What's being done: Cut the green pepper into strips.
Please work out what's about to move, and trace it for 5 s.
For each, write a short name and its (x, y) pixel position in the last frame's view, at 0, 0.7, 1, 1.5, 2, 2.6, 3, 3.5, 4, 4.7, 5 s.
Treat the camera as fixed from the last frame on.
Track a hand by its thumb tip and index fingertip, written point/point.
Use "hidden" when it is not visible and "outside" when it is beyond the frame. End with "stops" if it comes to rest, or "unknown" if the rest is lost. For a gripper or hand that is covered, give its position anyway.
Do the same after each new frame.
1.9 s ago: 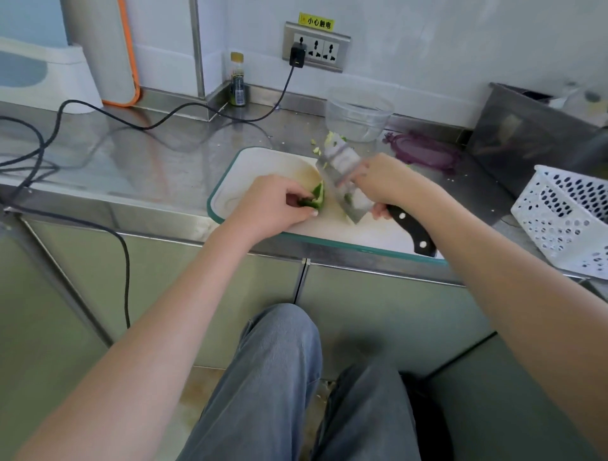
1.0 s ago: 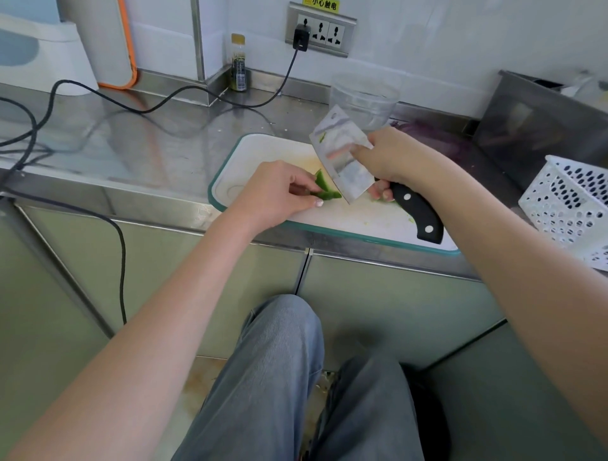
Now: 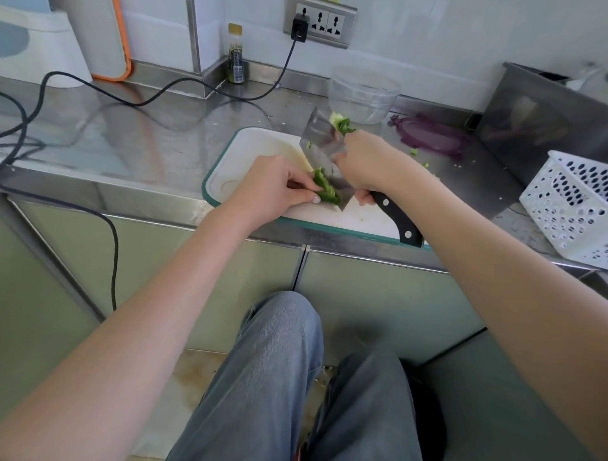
cleaver with black handle: (346, 171) (344, 173) (383, 169) (378, 157) (347, 159) (343, 167) (344, 170) (340, 167) (397, 133) (345, 165) (343, 168)
green pepper piece: (323, 186) (317, 177) (320, 181) (322, 181) (320, 181) (322, 185) (323, 183) (312, 170) (315, 179) (315, 183) (316, 184)
left hand: (317, 197)/(320, 186) (309, 184)/(314, 179) (318, 198)/(319, 184) (321, 196)/(319, 188) (318, 195)/(315, 195) (322, 193)/(319, 193) (320, 191)/(316, 193) (302, 169)/(300, 173) (326, 192)/(319, 185) (321, 191)/(316, 189) (323, 190)/(313, 180)
right hand: (349, 175)/(348, 173) (345, 179)/(343, 187) (372, 161)/(380, 166) (375, 128)/(380, 147) (342, 136)/(358, 154) (338, 148)/(344, 161) (340, 155)/(344, 167) (342, 172)/(340, 161) (397, 112)/(396, 127) (339, 144)/(350, 161) (338, 148)/(346, 164)

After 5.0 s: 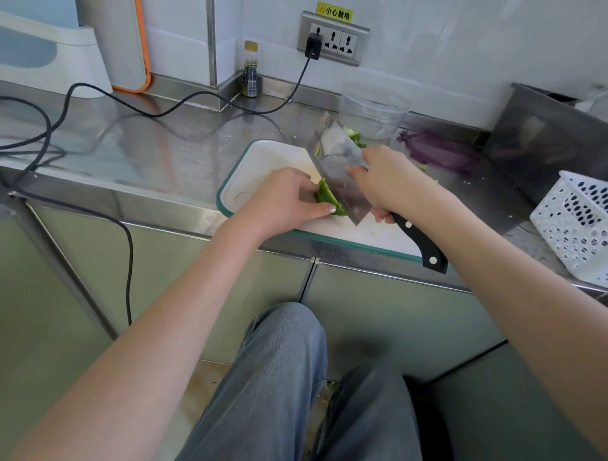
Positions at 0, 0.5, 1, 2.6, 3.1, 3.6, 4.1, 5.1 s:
cleaver with black handle: (355, 183) (358, 184) (360, 186) (367, 186) (364, 191) (345, 177) (391, 190) (403, 188)
green pepper piece: (328, 198) (327, 196) (328, 196) (340, 198) (340, 200) (340, 200) (365, 200) (362, 202)
left hand: (335, 203)/(325, 194) (334, 207)/(325, 199) (332, 208)/(323, 194) (344, 207)/(334, 198) (344, 207)/(337, 197) (341, 205)/(333, 198) (338, 207)/(343, 186) (332, 203)/(364, 205)

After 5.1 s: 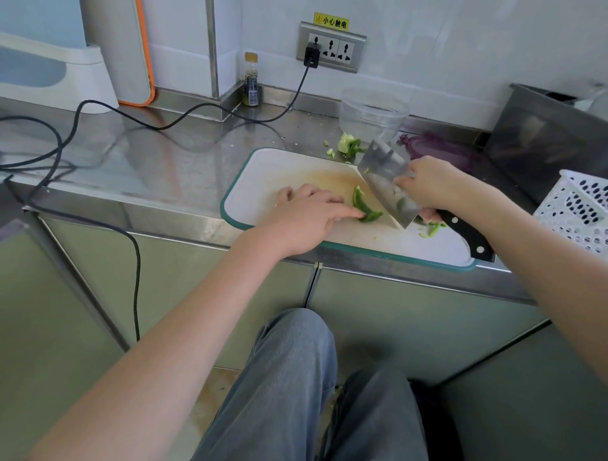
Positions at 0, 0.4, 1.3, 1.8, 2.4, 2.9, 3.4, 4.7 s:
cleaver with black handle: (404, 192) (406, 177) (378, 193) (370, 190) (404, 166) (385, 188) (386, 187) (373, 190)
right hand: (402, 193)/(398, 180) (399, 153)/(415, 173) (379, 180)/(383, 187) (370, 174)/(372, 184) (395, 145)/(411, 162) (374, 170)/(385, 171) (378, 170)/(387, 175) (370, 173)/(382, 185)

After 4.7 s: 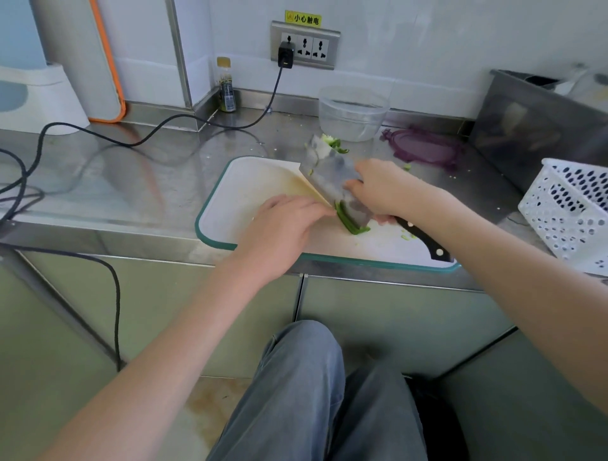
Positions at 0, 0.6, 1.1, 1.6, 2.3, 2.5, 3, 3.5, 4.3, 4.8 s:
cleaver with black handle: (351, 196) (375, 210) (401, 229) (458, 172) (416, 177) (387, 177) (398, 152) (418, 160) (426, 171) (409, 187)
green pepper piece: (348, 220) (354, 226) (358, 224) (367, 216) hidden hidden hidden hidden hidden hidden
pile of green pepper strips: (407, 229) (407, 229) (407, 229) (407, 229) (396, 193) (379, 188) (364, 191) (362, 199) stops
left hand: (305, 221)/(336, 213) (358, 228)/(358, 225) (350, 227)/(352, 228) (366, 216)/(369, 216) (372, 207)/(372, 201) (371, 208)/(368, 206) (357, 223)/(341, 201) (375, 218)/(351, 176) (352, 193)/(330, 174) (354, 200)/(332, 177)
right hand: (347, 179)/(360, 190) (372, 194)/(384, 206) (391, 206)/(412, 222) (456, 150)/(467, 166) (420, 175)/(426, 187) (392, 172)/(397, 183) (396, 142)/(409, 158) (417, 148)/(435, 167) (424, 171)/(421, 161) (422, 187)/(415, 182)

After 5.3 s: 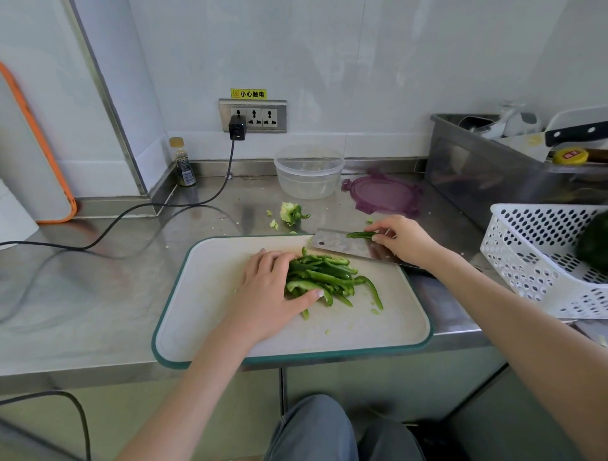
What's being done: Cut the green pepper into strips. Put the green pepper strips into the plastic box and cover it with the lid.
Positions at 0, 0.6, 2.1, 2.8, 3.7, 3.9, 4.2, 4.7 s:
clear round plastic box: (309, 172) (309, 172) (309, 172) (309, 172) (315, 163) (302, 156) (275, 244) (251, 417)
left hand: (319, 289)/(298, 252) (320, 287)/(299, 249) (319, 285)/(299, 247) (314, 275)/(291, 241) (299, 256)/(275, 236) (273, 236)/(250, 225) (225, 227)/(232, 230) (170, 430)/(222, 364)
right hand: (374, 236)/(366, 229) (375, 206)/(369, 200) (371, 232)/(374, 236) (332, 212)/(328, 220) (328, 171)/(333, 172) (325, 176)/(334, 174) (331, 266)/(338, 261) (343, 259)/(343, 238)

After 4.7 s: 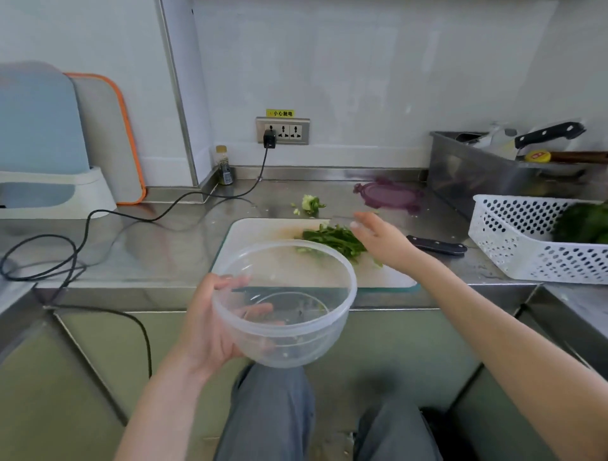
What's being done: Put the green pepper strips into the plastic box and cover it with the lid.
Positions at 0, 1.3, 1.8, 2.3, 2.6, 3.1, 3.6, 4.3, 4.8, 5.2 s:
pile of green pepper strips: (333, 241) (312, 252) (317, 265) (309, 328) (314, 348) (314, 349) (314, 349) (303, 354) (295, 353) (294, 350)
clear round plastic box: (284, 302) (324, 352) (321, 350) (319, 349) (320, 350) (320, 350) (319, 351) (308, 353) (300, 350) (299, 350)
left hand: (239, 286)/(262, 279) (279, 328)/(289, 320) (278, 322)/(290, 314) (272, 321)/(298, 316) (274, 321)/(293, 317) (270, 323)/(292, 316) (273, 325)/(291, 317) (261, 331)/(282, 323) (252, 323)/(278, 316) (250, 321)/(275, 317)
right hand: (351, 223)/(352, 212) (307, 259)/(306, 238) (308, 273)/(304, 259) (297, 328)/(286, 311) (313, 271)/(305, 278) (320, 292)/(305, 283) (338, 244)/(340, 238) (279, 270)/(273, 257) (284, 324)/(272, 311) (274, 283)/(265, 284)

